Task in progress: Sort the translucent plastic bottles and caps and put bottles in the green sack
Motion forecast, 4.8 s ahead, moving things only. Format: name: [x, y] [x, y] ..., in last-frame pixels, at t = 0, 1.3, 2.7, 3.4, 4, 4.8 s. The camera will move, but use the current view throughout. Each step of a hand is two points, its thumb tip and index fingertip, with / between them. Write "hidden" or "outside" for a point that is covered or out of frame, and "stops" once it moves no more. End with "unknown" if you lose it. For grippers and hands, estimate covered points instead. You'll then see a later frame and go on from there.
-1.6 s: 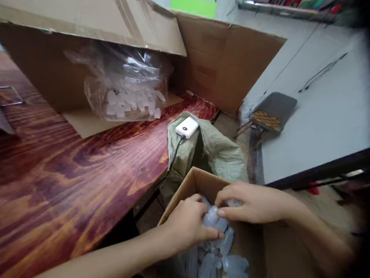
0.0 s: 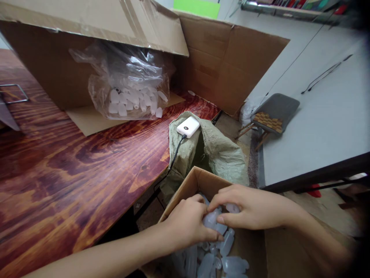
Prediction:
translucent plastic bottle: [211, 219] [209, 220] [208, 215] [212, 210] hidden hidden
translucent plastic bottle: hidden hidden hidden hidden [186, 248] [191, 235]
translucent plastic cap: [232, 208] [224, 207] [218, 207] [229, 191] hidden hidden
translucent plastic cap: hidden hidden hidden hidden [249, 154] [242, 181]
left hand: [226, 245]/[213, 221] [222, 243]/[210, 223] [211, 228]/[210, 221] [227, 225]/[217, 215] [222, 212]/[215, 213] [213, 193]/[209, 196]
right hand: [220, 220]/[209, 215] [210, 215]/[220, 216] [209, 219]/[214, 216] [215, 198]/[224, 203] [231, 152]/[230, 154] [224, 167]/[222, 169]

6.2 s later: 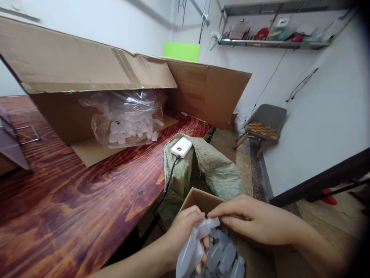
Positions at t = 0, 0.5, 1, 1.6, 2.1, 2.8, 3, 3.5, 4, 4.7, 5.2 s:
translucent plastic bottle: [203, 229] [208, 233] [208, 236] [207, 231] [206, 229] hidden hidden hidden hidden hidden hidden
translucent plastic bottle: [186, 255] [190, 260] [194, 254] [192, 252] [193, 258] [191, 256] [188, 256] hidden hidden [196, 253] [196, 258]
translucent plastic bottle: [196, 256] [200, 263] hidden hidden hidden [201, 261] [197, 265] hidden hidden [205, 269] [204, 271]
translucent plastic cap: [214, 222] [218, 227] [217, 230] [215, 224] hidden hidden hidden hidden hidden hidden hidden
translucent plastic cap: hidden hidden hidden hidden hidden hidden [230, 195] [219, 225] [223, 217] hidden hidden
translucent plastic cap: hidden hidden hidden hidden hidden hidden [247, 218] [228, 234] [232, 228] hidden hidden
left hand: [203, 212]/[203, 217] [209, 218]/[208, 222] [213, 220]/[207, 223] [210, 215]/[205, 220] [211, 211]/[207, 223] [190, 205]/[208, 234] [193, 208]/[205, 236] unknown
right hand: [224, 221]/[207, 219] [223, 229]/[213, 227] [221, 230]/[216, 232] [216, 227]/[214, 226] [206, 213]/[220, 229] [229, 175]/[230, 177] [221, 183]/[218, 189] [205, 205]/[204, 209] [205, 199]/[197, 199] [205, 229]/[200, 224] [205, 237]/[210, 237]

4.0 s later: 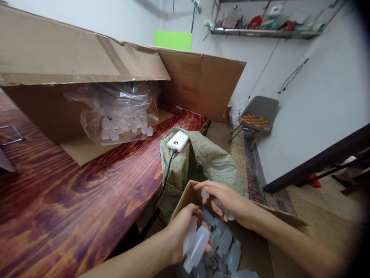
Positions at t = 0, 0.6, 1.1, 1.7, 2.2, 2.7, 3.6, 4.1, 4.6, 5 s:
translucent plastic bottle: hidden [196, 240] [196, 245] [201, 243] [205, 237] [205, 238] [203, 241] [208, 206] hidden hidden
translucent plastic bottle: hidden [205, 254] [205, 255] [205, 258] [205, 258] [205, 258] [195, 243] [191, 236] [200, 225] [199, 224]
translucent plastic cap: [220, 205] hidden hidden hidden hidden hidden hidden [226, 199] hidden hidden
translucent plastic cap: hidden hidden hidden hidden hidden hidden hidden hidden [235, 185] [218, 216]
translucent plastic cap: [230, 215] hidden hidden hidden hidden hidden hidden hidden [242, 196] [231, 226]
right hand: [203, 190]/[196, 190] [204, 217]/[199, 213] [205, 225]/[209, 224] [212, 239]/[208, 225] [206, 220]/[219, 234] [206, 226]/[215, 234] [206, 229]/[205, 237] [222, 192]/[231, 205] [219, 168]/[218, 171] [202, 193]/[202, 203]

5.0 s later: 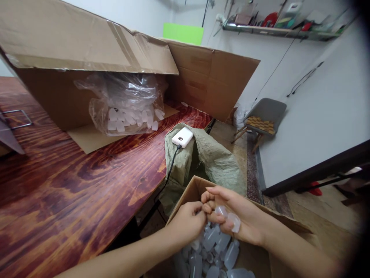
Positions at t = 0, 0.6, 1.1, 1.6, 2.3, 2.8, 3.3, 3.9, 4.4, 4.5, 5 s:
translucent plastic bottle: [201, 219] [200, 218] [195, 186] [195, 190] [193, 188] [194, 190] [197, 193] [200, 198] [198, 196] [199, 196] [221, 155]
translucent plastic cap: [221, 212] [220, 192] hidden hidden hidden hidden hidden [213, 204] [211, 200] [211, 198] [232, 162]
translucent plastic cap: [234, 222] [232, 209] hidden hidden hidden hidden hidden hidden hidden hidden hidden
left hand: [210, 213]/[215, 219] [197, 196]/[202, 199] [195, 179]/[190, 178] [193, 173]/[190, 187] [189, 169]/[191, 193] [189, 170]/[190, 195] [193, 172]/[192, 196] [195, 173]/[194, 198] [192, 173]/[193, 198] [193, 174]/[193, 199] [199, 247]/[199, 244]
right hand: [205, 189]/[205, 198] [214, 186]/[213, 184] [211, 186]/[204, 179] [206, 194]/[201, 191] [204, 196]/[200, 192] [204, 190]/[208, 198] [208, 198]/[210, 198] [226, 231]/[214, 199] [209, 206]/[209, 201] [207, 202]/[209, 205] [233, 171]/[236, 167]

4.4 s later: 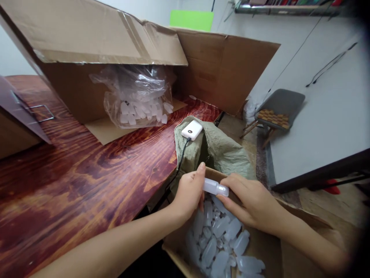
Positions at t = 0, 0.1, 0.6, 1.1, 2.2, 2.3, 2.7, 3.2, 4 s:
translucent plastic bottle: [210, 186] [211, 186] [233, 147] hidden hidden hidden hidden hidden hidden
translucent plastic bottle: hidden hidden hidden hidden hidden [212, 265] [221, 276] [228, 207] [231, 207]
translucent plastic cap: [223, 190] [223, 188] [245, 154] hidden hidden hidden hidden hidden hidden
translucent plastic cap: hidden hidden hidden [242, 196] [213, 175] [213, 175] [215, 175] [231, 174] hidden
left hand: [205, 164]/[204, 188] [206, 165]/[204, 188] [209, 234]/[209, 231] [191, 260]/[194, 240] outside/[211, 258] outside/[214, 261] outside [232, 196]/[225, 196] [232, 203]/[228, 197]
right hand: [221, 195]/[221, 191] [219, 191]/[221, 195] [246, 163]/[249, 159] [221, 170]/[219, 182] [209, 179]/[199, 169] [210, 179]/[199, 170] [211, 178]/[204, 174] [230, 177]/[223, 170] [229, 193]/[227, 189]

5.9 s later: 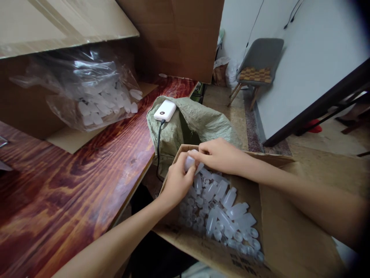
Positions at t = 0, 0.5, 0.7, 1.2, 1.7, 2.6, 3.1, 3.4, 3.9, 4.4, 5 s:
translucent plastic bottle: [199, 168] [194, 156] [193, 156] [186, 150] [183, 150] [191, 157] [176, 165] [175, 166] [178, 173] stops
translucent plastic bottle: [190, 162] [180, 154] [180, 152] [170, 146] [166, 144] [176, 144] [162, 142] [162, 141] [169, 148] stops
small translucent nozzle insert: hidden hidden hidden [189, 173] [200, 147] [206, 144] [187, 158] [186, 161] [188, 171] hidden hidden
left hand: [197, 163]/[197, 157] [192, 152]/[187, 154] [192, 151]/[187, 153] [182, 145]/[177, 147] [178, 141]/[175, 146] [189, 145]/[186, 146] [176, 139]/[173, 149] [173, 140]/[168, 150] [176, 147]/[173, 153] [177, 147]/[173, 156] [177, 148]/[171, 158]
right hand: [189, 152]/[205, 161] [200, 214]/[204, 204] [200, 214]/[202, 207] [189, 180]/[195, 176] [198, 149]/[198, 145] [207, 148]/[195, 141] [186, 165]/[176, 157] [181, 166]/[183, 163] [183, 173]/[198, 180] [189, 174]/[188, 172] [186, 178]/[186, 168]

